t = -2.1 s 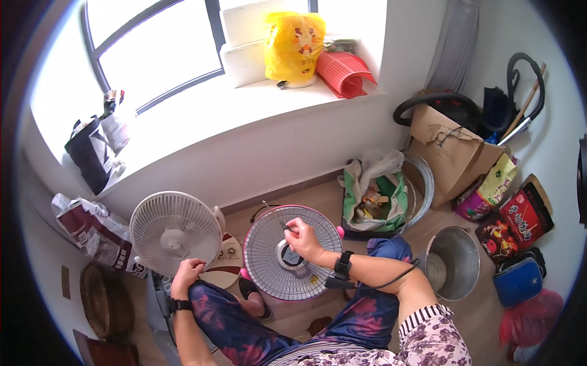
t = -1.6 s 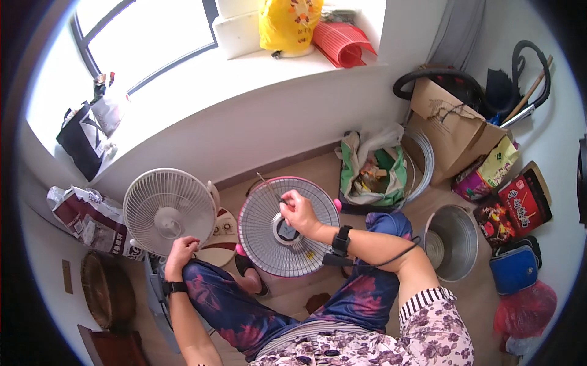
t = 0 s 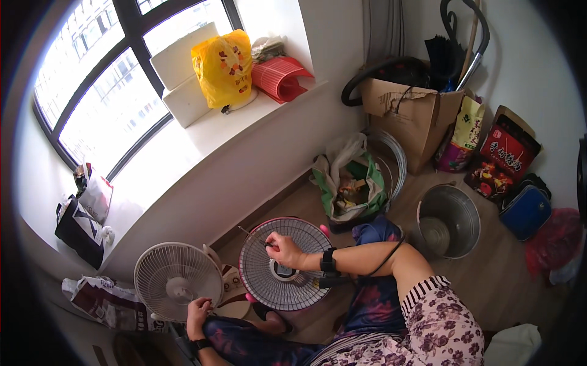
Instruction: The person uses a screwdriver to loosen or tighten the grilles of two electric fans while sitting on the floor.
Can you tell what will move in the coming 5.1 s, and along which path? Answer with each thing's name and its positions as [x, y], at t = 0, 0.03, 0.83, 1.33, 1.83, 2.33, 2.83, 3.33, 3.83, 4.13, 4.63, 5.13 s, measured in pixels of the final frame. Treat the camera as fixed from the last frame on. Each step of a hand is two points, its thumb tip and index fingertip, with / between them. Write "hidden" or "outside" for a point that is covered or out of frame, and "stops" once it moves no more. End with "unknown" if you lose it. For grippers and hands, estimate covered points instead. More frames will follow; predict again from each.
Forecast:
left hand: [208, 301]/[211, 299] [208, 300]/[211, 299] [208, 300]/[211, 299] [208, 300]/[211, 299] [209, 300]/[211, 299] [209, 300]/[212, 299] [152, 302]/[157, 284] unknown

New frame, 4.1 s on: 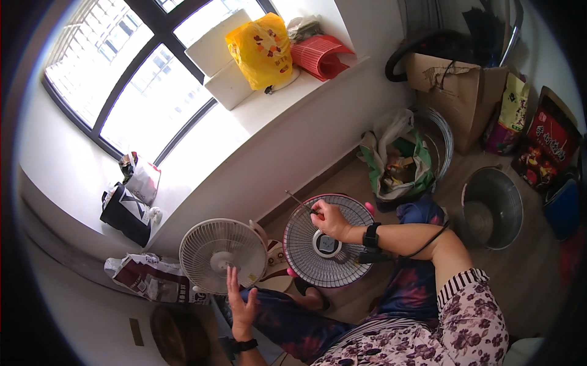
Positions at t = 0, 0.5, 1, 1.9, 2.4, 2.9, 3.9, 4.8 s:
left hand: [257, 287]/[236, 267] [287, 295]/[274, 259] [240, 278]/[222, 253] [275, 302]/[268, 295] stops

